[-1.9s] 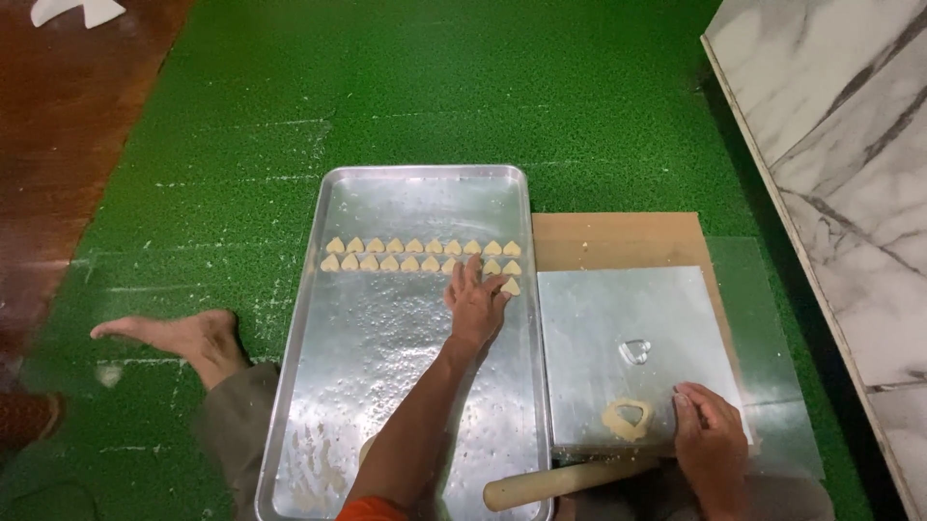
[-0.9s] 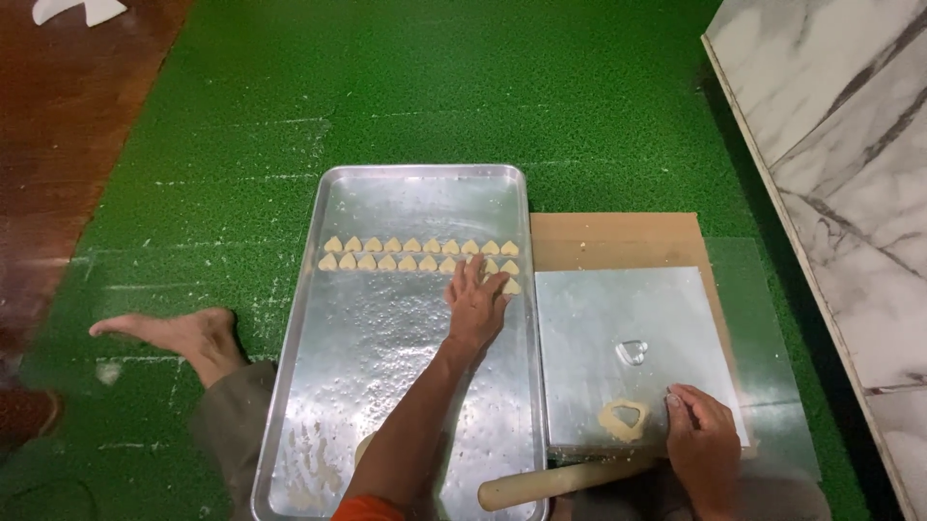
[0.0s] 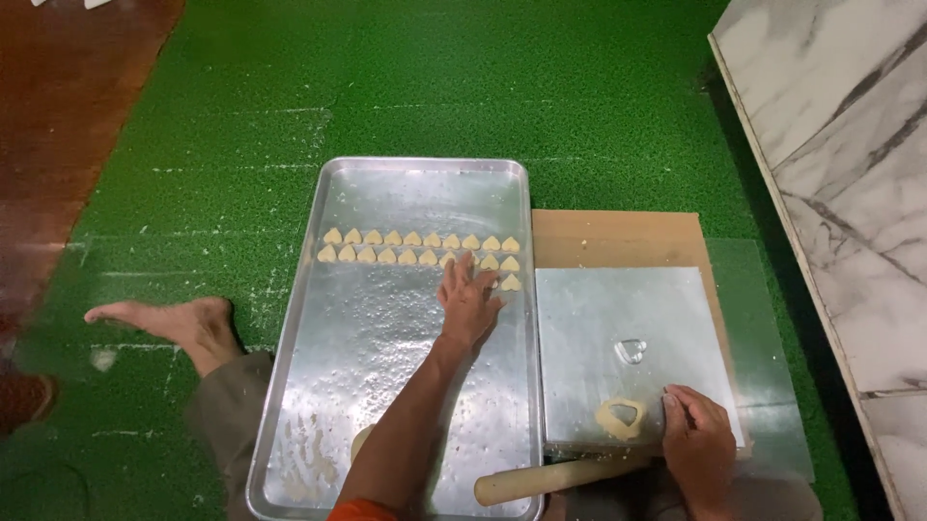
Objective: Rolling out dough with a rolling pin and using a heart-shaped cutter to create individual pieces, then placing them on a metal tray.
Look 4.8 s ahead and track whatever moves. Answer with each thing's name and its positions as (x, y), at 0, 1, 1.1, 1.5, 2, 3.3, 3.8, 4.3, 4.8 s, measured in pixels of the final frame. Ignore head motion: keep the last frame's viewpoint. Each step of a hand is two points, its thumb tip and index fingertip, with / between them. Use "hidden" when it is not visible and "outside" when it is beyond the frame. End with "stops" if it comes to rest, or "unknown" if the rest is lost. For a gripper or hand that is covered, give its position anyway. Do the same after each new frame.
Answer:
small scrap of pale dough: (620, 417) (620, 417) (620, 417) (620, 417) (620, 417) (582, 447) (576, 412) (645, 398) (644, 395)
left hand: (500, 304)/(498, 278) (500, 299)/(495, 280) (503, 294)/(497, 279) (503, 291)/(502, 275) (476, 393)/(478, 377) (579, 485)/(589, 454) (551, 431)/(570, 414) (495, 326)/(480, 277) (495, 324)/(486, 272)
right hand: (670, 404)/(671, 394) (666, 402)/(668, 391) (666, 402)/(669, 392) (670, 398)/(671, 389) (647, 427)/(661, 391) (596, 455)/(586, 440) (579, 427)/(581, 400) (652, 402)/(658, 390) (648, 400)/(653, 389)

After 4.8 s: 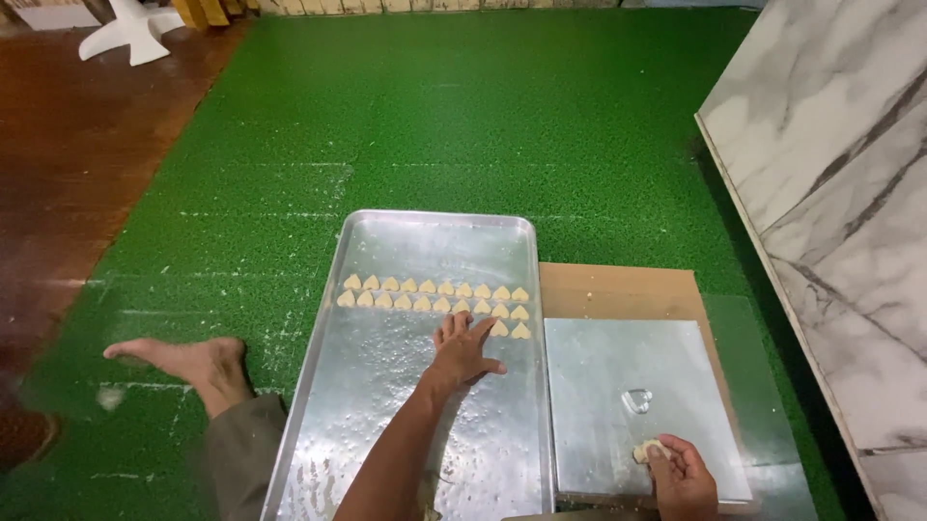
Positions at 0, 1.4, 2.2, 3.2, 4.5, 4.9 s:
small scrap of pale dough: (649, 452) (618, 486) (600, 459) (607, 476) (604, 470) (597, 458)
left hand: (502, 373)/(494, 322) (608, 507)/(612, 462) (589, 469)/(592, 457) (602, 480)/(605, 469) (602, 473)/(606, 473) (595, 470)/(597, 449)
right hand: (653, 456)/(658, 445) (636, 476)/(644, 456) (618, 479)/(612, 457) (635, 485)/(636, 468) (625, 485)/(620, 465) (610, 487)/(604, 465)

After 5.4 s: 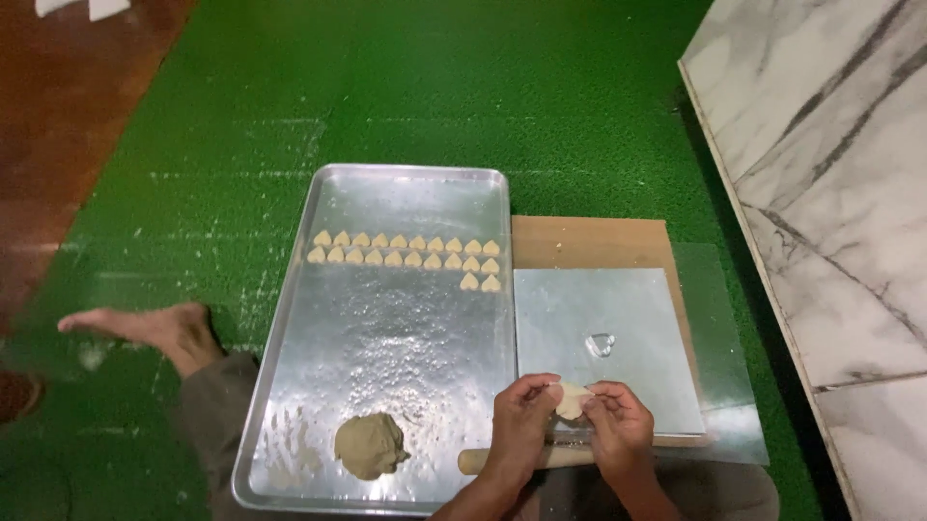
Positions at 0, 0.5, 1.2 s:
small scrap of pale dough: (571, 401) (581, 409) (583, 415)
left hand: (552, 396)/(557, 383) (572, 415)/(571, 411) (573, 397)/(577, 422)
right hand: (588, 406)/(588, 393) (594, 400)/(583, 394) (578, 432)/(583, 402)

